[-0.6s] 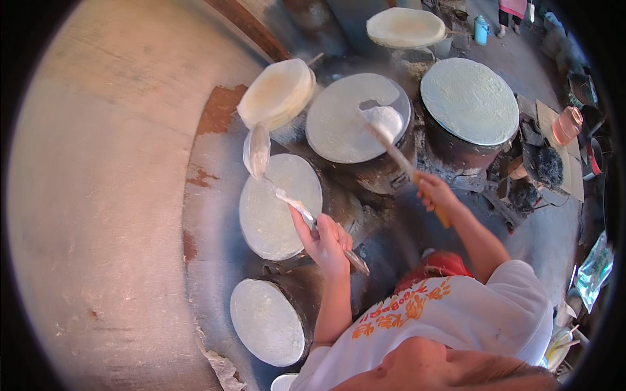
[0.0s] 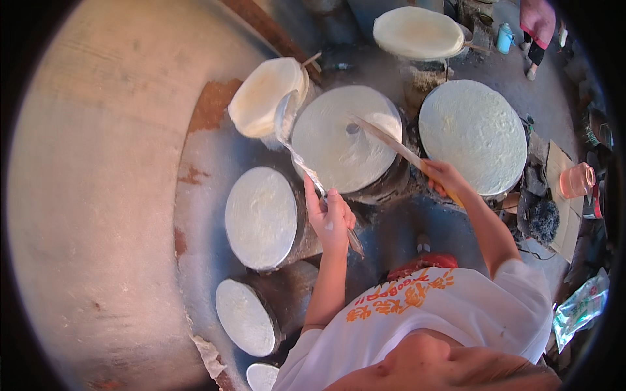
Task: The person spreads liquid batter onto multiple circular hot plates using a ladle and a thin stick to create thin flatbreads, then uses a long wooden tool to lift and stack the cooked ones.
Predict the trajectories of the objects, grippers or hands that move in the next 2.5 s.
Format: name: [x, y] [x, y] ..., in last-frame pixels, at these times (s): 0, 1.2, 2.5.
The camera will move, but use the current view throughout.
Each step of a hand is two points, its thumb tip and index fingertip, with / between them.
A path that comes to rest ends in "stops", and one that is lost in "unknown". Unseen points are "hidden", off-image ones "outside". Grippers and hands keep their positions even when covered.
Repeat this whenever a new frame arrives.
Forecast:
long-handled metal ladle: [312, 177] [331, 156] [332, 317]
thin wooden spreading stick: [408, 155] [383, 131] [395, 185]
left hand: [334, 193]/[307, 177] [327, 148]/[324, 152] [346, 335]/[351, 330]
right hand: [423, 172]/[416, 168] [419, 139]/[410, 131] [423, 176]/[412, 177]

